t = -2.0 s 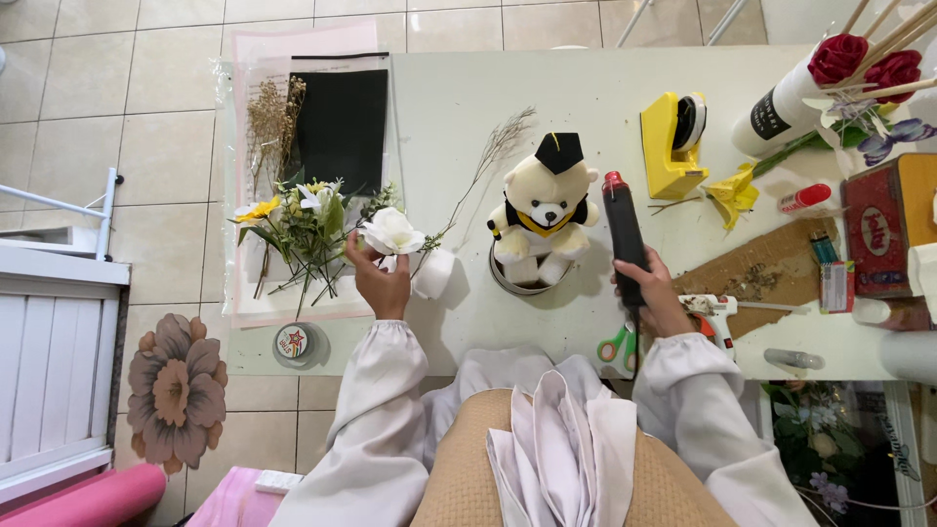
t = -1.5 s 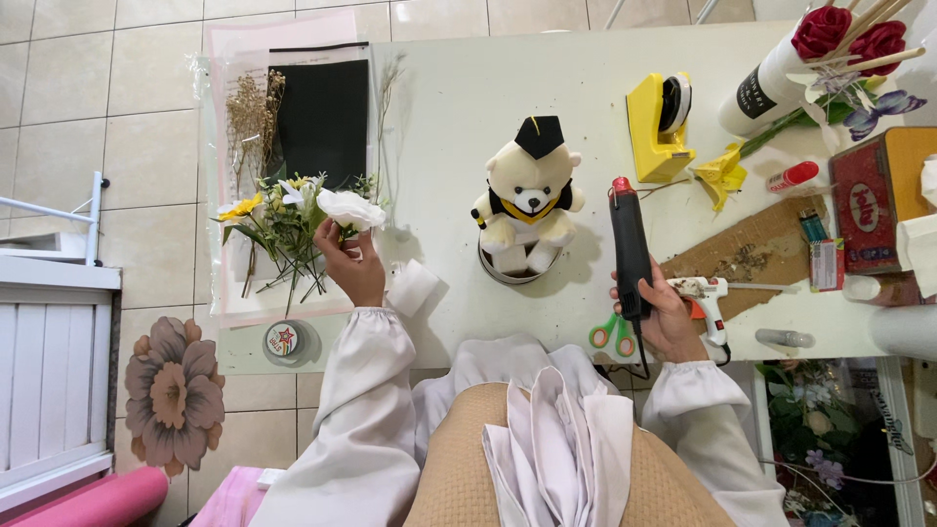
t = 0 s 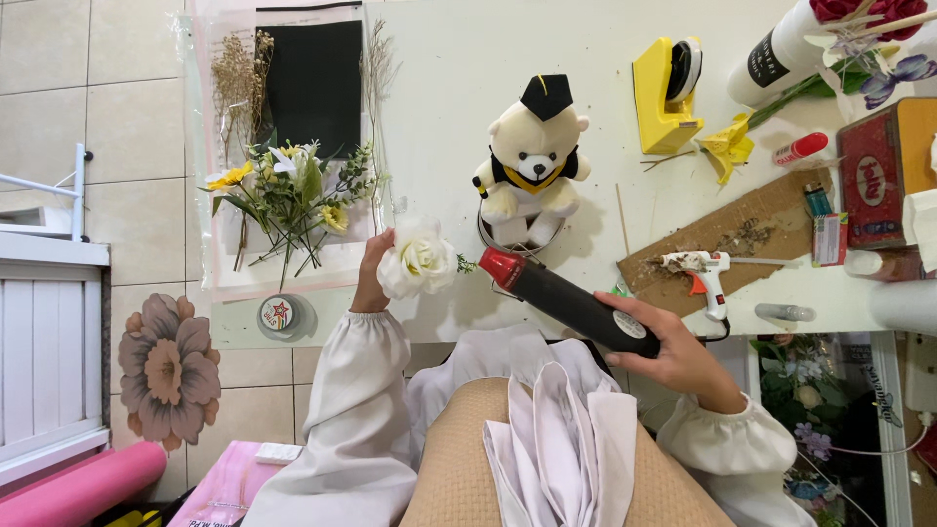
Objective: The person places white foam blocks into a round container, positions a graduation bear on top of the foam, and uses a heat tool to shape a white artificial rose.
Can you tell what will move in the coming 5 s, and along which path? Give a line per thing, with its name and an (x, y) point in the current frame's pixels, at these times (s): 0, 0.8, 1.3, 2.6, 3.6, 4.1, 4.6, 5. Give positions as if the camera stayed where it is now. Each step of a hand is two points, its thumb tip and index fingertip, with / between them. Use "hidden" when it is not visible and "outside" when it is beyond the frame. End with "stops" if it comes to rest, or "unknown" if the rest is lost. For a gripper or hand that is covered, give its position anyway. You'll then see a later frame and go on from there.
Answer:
white artificial rose: (419, 261) (423, 250) (411, 254) (413, 232) (419, 234) (418, 241) (430, 238) (425, 246)
black heat gun with red nozzle: (570, 303) (532, 314) (534, 306) (538, 299) stops
left hand: (387, 232)/(409, 234) (391, 225)/(408, 231) (375, 231)/(397, 228) (409, 249)/(401, 223) (398, 245)/(400, 247) (412, 248)/(402, 258) (427, 274)/(422, 249) (431, 273)/(423, 248)
right hand: (609, 363)/(601, 298) (569, 355)/(555, 304) (572, 356)/(557, 304) (571, 346)/(563, 292) stops

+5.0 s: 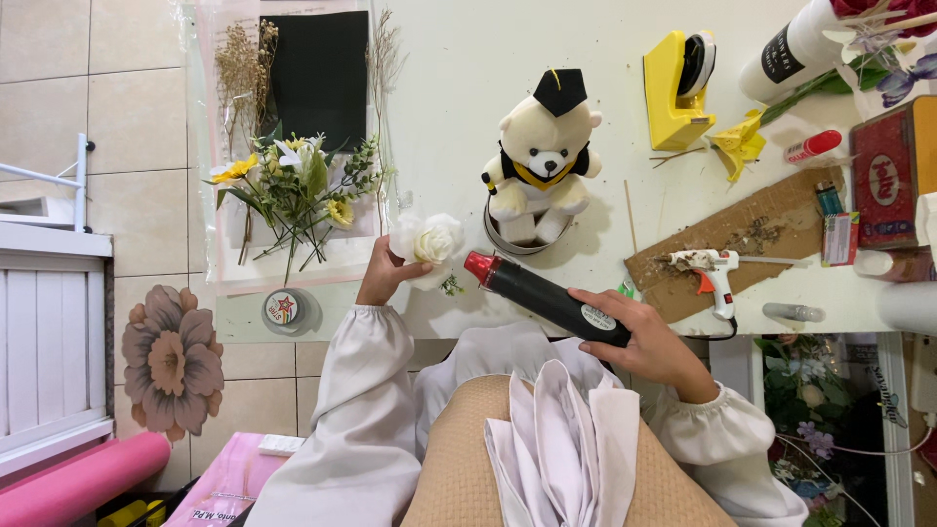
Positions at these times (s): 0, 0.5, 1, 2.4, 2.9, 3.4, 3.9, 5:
white artificial rose: (430, 243) (426, 256) (425, 254) (432, 223) (432, 243) (440, 244) (426, 253) (409, 228)
left hand: (437, 270)/(429, 245) (403, 245)/(410, 235) (391, 232)/(413, 235) (416, 244)/(417, 236) (406, 237)/(417, 256) (417, 247)/(430, 251) (403, 243)/(421, 244) (388, 232)/(407, 224)
right hand: (581, 350)/(569, 296) (583, 350)/(571, 295) (584, 348)/(574, 292) (585, 343)/(574, 290) (579, 346)/(567, 293) (584, 348)/(570, 297) (584, 345)/(571, 291) (591, 368)/(564, 297)

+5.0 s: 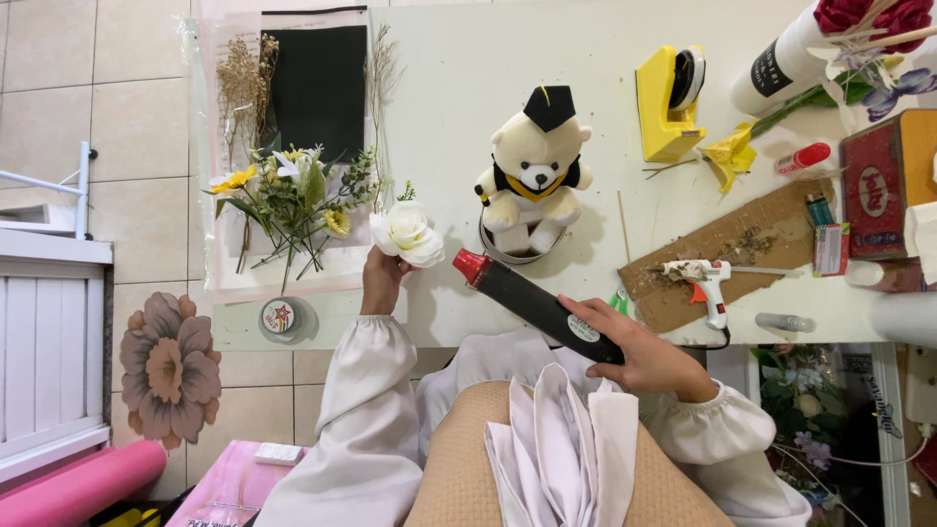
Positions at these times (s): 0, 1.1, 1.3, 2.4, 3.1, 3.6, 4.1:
white artificial rose: (407, 234) (434, 233) (433, 228) (572, 306) (568, 233) (561, 237) (544, 251)
black heat gun with red nozzle: (537, 307) (539, 310) (542, 311) (613, 208) (595, 192) (590, 195) (589, 183)
graduation teddy bear in round container: (533, 174) (533, 174) (533, 174) (533, 174) (518, 111) (508, 94) (508, 94)
left hand: (387, 238)/(405, 230) (407, 253)/(416, 237) (408, 254)/(413, 234) (540, 301)/(546, 302) (541, 236)/(548, 242) (532, 240)/(547, 243) (523, 272)/(536, 263)
right hand: (586, 374)/(560, 303) (593, 372)/(560, 308) (595, 371)/(562, 307) (600, 262)/(635, 222) (587, 246)/(618, 211) (581, 252)/(612, 216) (560, 252)/(553, 224)

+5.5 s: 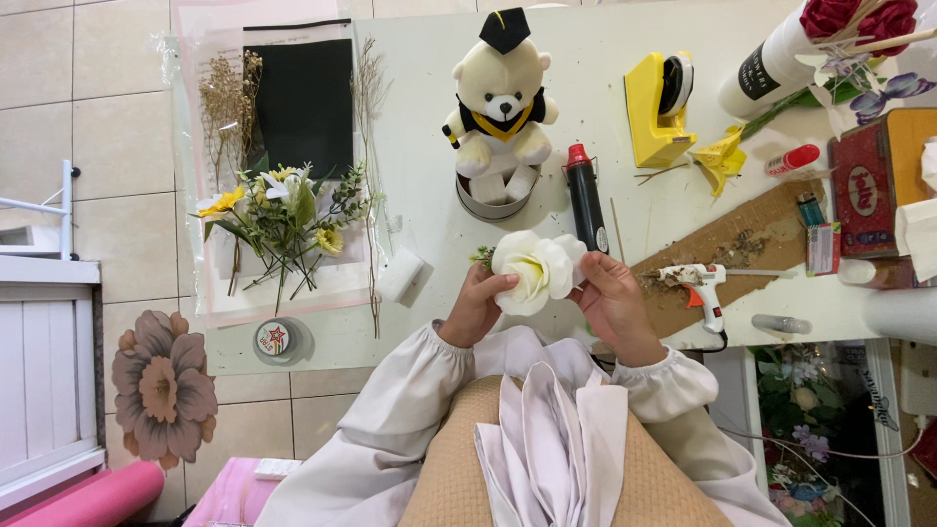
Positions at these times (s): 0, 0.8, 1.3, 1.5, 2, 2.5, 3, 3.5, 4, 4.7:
white artificial rose: (534, 269) (530, 261) (530, 269) (530, 266) (538, 274) (546, 263) (542, 250) (545, 256) (545, 254) (544, 275)
left hand: (519, 279)/(522, 254) (515, 272)/(489, 231) (519, 275)/(514, 258) (510, 268)/(514, 258) (507, 274)/(526, 274) (523, 274)/(519, 255) (566, 291)/(547, 272) (544, 288)/(549, 292) (545, 282)/(541, 291) (541, 285)/(533, 238)
right hand: (585, 256)/(576, 264) (554, 281)/(579, 291) (560, 284)/(580, 290) (551, 285)/(566, 294) (566, 283)/(579, 290) (584, 258)/(587, 264) (569, 274)/(586, 284) (580, 271)/(598, 284) (579, 276)/(598, 288) (597, 268)/(595, 269)

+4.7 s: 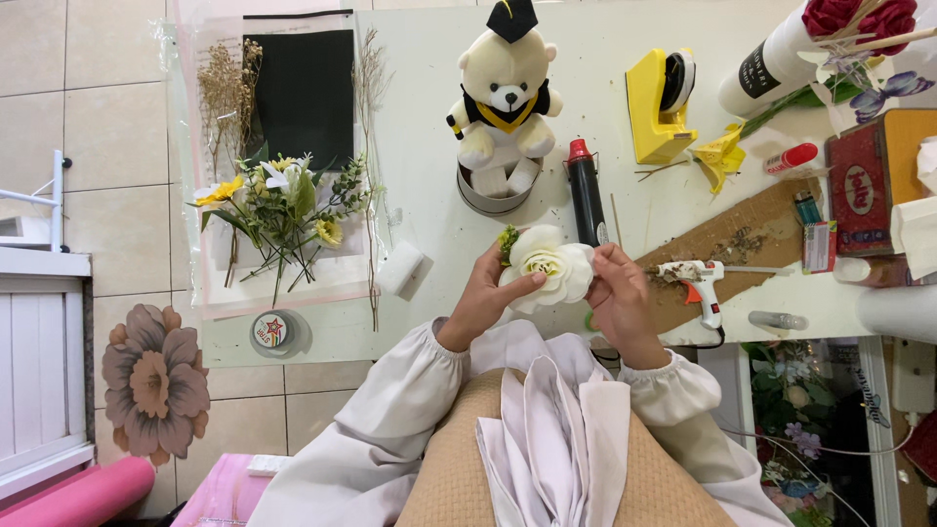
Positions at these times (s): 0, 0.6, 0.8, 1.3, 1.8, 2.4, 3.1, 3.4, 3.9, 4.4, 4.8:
white artificial rose: (546, 268) (546, 280) (541, 270) (528, 265) (518, 264) (535, 281) (518, 282) (539, 296) (525, 288) (510, 286) (502, 305)
left hand: (544, 277)/(536, 230) (542, 300)/(534, 225) (540, 284)/(525, 219) (533, 267)/(523, 231) (535, 264)/(523, 232) (549, 295)/(540, 240) (518, 283)/(525, 254) (552, 317)/(568, 274) (527, 292)/(545, 253) (498, 289)/(544, 247) (490, 329)/(519, 307)
right hand: (598, 262)/(596, 262) (585, 250)/(576, 236) (568, 254)/(571, 245) (559, 256)/(567, 241) (542, 274)/(554, 261) (554, 259)/(556, 239) (571, 255)/(575, 251) (573, 249)/(578, 245) (589, 245)/(584, 245) (568, 279)/(587, 276) (578, 251)/(601, 256)

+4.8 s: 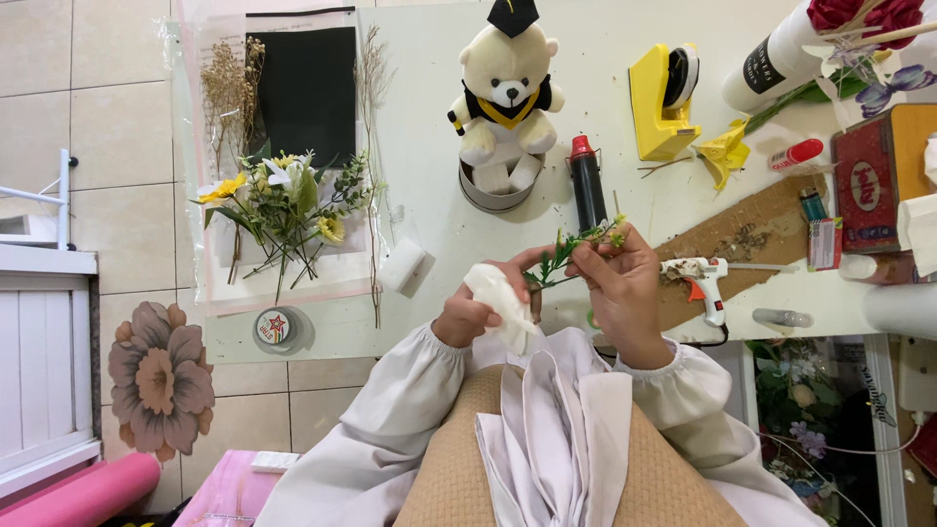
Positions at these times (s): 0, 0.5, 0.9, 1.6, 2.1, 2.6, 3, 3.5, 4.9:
white artificial rose: (504, 302) (529, 314) (550, 294) (534, 269) (534, 265) (533, 267) (539, 276) (544, 276) (555, 248)
left hand: (492, 326)/(521, 303) (533, 340)/(565, 318) (562, 313)/(567, 281) (530, 286)/(544, 225) (535, 284)/(540, 241) (536, 284)/(535, 229) (548, 299)/(555, 257) (547, 296)/(545, 270) (508, 239)/(534, 218)
right hand: (580, 247)/(604, 253) (586, 249)/(608, 253) (568, 268)/(575, 228) (579, 241)/(579, 249) (577, 243)/(579, 247) (579, 250)/(583, 240) (584, 239)/(579, 250) (584, 229)/(587, 239) (579, 235)/(572, 232)

